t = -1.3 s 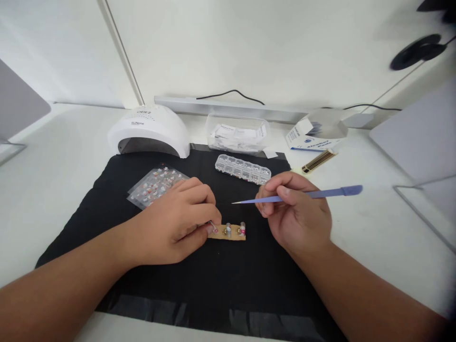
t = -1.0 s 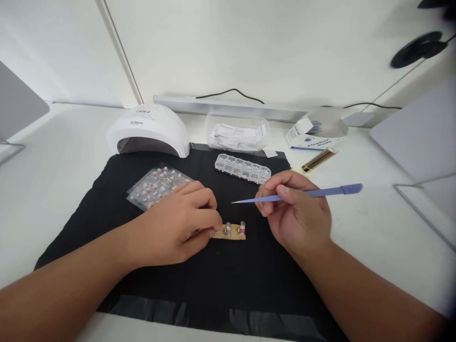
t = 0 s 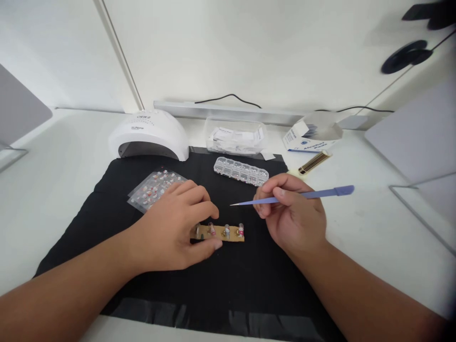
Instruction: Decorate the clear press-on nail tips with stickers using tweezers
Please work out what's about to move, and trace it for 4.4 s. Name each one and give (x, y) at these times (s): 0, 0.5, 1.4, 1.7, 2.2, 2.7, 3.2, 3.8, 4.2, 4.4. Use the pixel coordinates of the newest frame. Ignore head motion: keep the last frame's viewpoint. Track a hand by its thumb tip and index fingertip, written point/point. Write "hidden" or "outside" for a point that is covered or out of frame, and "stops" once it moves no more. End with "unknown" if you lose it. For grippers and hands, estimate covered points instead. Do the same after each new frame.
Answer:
blue tweezers: (294, 198) (293, 197) (282, 194) (278, 197) (280, 194) (282, 196) hidden (331, 329) (319, 307) (321, 297)
clear cartoon sticker sheet: (160, 189) (160, 189) (168, 196) (170, 193) (169, 192) (165, 188) (197, 210) (211, 266) (211, 258) (212, 254)
left hand: (215, 234)/(215, 222) (213, 234)/(211, 230) (173, 177)/(165, 163) (181, 196)/(161, 169) (171, 192)/(161, 151) (168, 168)/(170, 155) (182, 204)/(177, 189) (211, 252)/(217, 228) (208, 245)/(219, 218) (205, 236)/(215, 209)
right hand: (270, 189)/(265, 192) (270, 189)/(265, 192) (258, 184)/(254, 191) (254, 187)/(250, 194) (257, 183)/(251, 191) (259, 185)/(252, 193) unknown

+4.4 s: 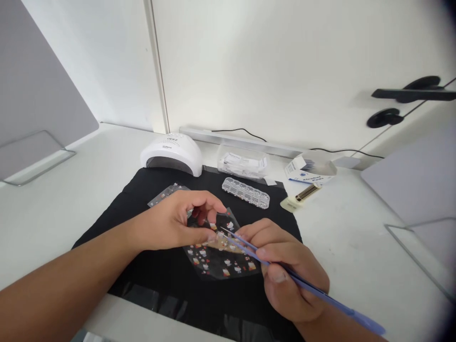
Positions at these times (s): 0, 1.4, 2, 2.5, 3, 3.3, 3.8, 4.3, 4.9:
blue tweezers: (296, 279) (295, 259) (293, 243) (293, 243) (294, 243) (293, 243) (290, 244) (290, 244) (302, 252)
clear cartoon sticker sheet: (219, 249) (227, 241) (226, 251) (226, 249) (226, 247) (227, 248) (226, 246) (227, 244) (230, 249)
left hand: (215, 235)/(225, 215) (222, 231)/(225, 217) (219, 215)/(224, 208) (221, 215)/(225, 215) (223, 217)/(226, 214) (223, 222)/(227, 215) (225, 224)/(228, 215) (226, 224)/(229, 216) (226, 233)/(231, 227)
right hand: (272, 268)/(257, 259) (281, 248)/(263, 243) (282, 229)/(266, 230) (282, 228)/(268, 229) (284, 229)/(268, 229) (283, 229)/(267, 230) (282, 229)/(265, 230) (281, 230)/(265, 232) (286, 242)/(270, 241)

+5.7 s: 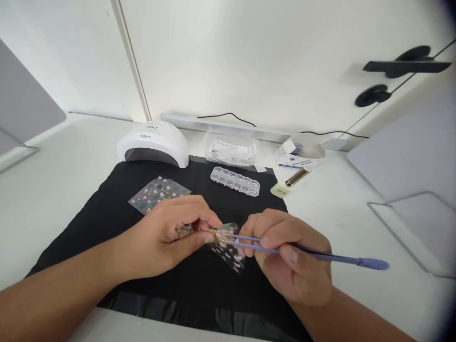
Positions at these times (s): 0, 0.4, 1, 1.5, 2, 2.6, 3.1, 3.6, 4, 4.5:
blue tweezers: (299, 252) (297, 246) (292, 246) (283, 231) (270, 225) (270, 228) (262, 230) (251, 231) stops
clear cartoon sticker sheet: (227, 244) (225, 244) (207, 253) (172, 187) (164, 185) stops
left hand: (210, 231)/(220, 230) (210, 230)/(220, 228) (210, 229)/(218, 219) (169, 164)/(170, 158) (193, 225)/(204, 218) (202, 236)/(207, 230) (186, 240)/(189, 227) (187, 235)/(185, 231) stops
right hand: (283, 246)/(263, 250) (279, 236)/(266, 236) (277, 234)/(263, 239) (259, 221)/(252, 224) (244, 216)/(237, 221) (240, 219)/(233, 225) (236, 221)/(227, 228) (227, 223)/(219, 236) stops

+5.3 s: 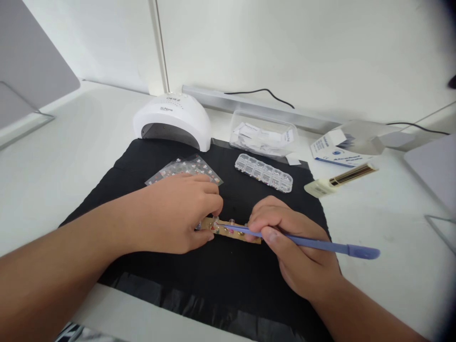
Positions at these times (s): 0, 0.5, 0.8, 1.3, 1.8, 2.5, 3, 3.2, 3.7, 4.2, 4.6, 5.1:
blue tweezers: (297, 239) (297, 239) (297, 239) (297, 239) (296, 239) (312, 225) (311, 224) (312, 221) (332, 228) (326, 224) stops
left hand: (208, 227)/(207, 224) (207, 225)/(212, 219) (208, 226)/(211, 221) (208, 219)/(213, 234) (205, 220)/(208, 236) (210, 219)/(213, 232) (207, 219)/(221, 236) (206, 218)/(220, 236) (205, 216)/(223, 234) (202, 219)/(218, 236) (202, 218)/(227, 233) (202, 221)/(218, 236)
right hand: (262, 224)/(250, 236) (263, 224)/(251, 237) (261, 223)/(249, 235) (262, 223)/(251, 236) (261, 223)/(250, 236) (280, 209)/(271, 217) (280, 209)/(271, 212) (281, 207)/(272, 212) (303, 208)/(291, 212) (295, 206)/(285, 209) (304, 205)/(290, 209) (300, 205)/(287, 208)

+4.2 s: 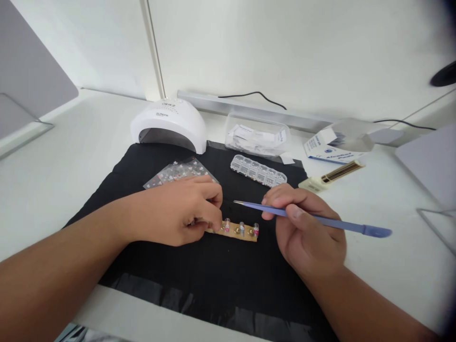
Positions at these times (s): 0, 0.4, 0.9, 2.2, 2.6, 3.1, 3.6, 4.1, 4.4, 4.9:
blue tweezers: (312, 219) (314, 219) (313, 219) (320, 210) (317, 211) (315, 210) (314, 210) (313, 207) (313, 208) (320, 211)
clear cartoon sticker sheet: (182, 170) (182, 170) (182, 170) (182, 170) (182, 170) (182, 170) (194, 181) (193, 179) (193, 179) (194, 152)
left hand: (199, 219)/(214, 235) (198, 218)/(223, 231) (199, 221)/(214, 235) (211, 226)/(201, 219) (210, 218)/(204, 219) (206, 181)/(199, 192) (192, 183)/(180, 158) (192, 180)/(185, 147) (183, 168)/(187, 146) (183, 149)/(191, 121)
right hand: (285, 203)/(275, 206) (292, 202)/(279, 206) (289, 202)/(276, 205) (303, 194)/(290, 196) (299, 194)/(286, 198) (296, 194)/(286, 198) (292, 194)/(282, 197) (292, 194)/(281, 198) (291, 194)/(281, 198) (296, 195)/(283, 200)

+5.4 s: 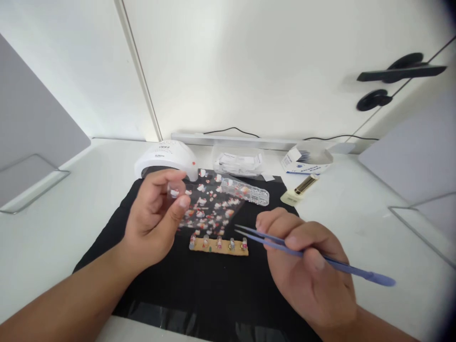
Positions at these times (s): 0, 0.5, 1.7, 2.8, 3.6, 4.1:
blue tweezers: (312, 256) (301, 264) (295, 239) (300, 249) (299, 245) (309, 241)
clear cartoon sticker sheet: (208, 197) (224, 217) (229, 213) (224, 208) (230, 206) (236, 217)
clear cartoon sticker sheet: (207, 219) (214, 250) (231, 247) (222, 265) stops
left hand: (185, 196)/(182, 175) (209, 210)/(210, 192) (214, 211)/(209, 219) (210, 205)/(206, 192) (212, 223)/(209, 203) (214, 234)/(217, 218)
right hand: (314, 243)/(288, 249) (282, 255)/(264, 257) (277, 222)/(264, 228) (281, 237)/(266, 237) (284, 233)/(269, 236) (298, 238)/(279, 240)

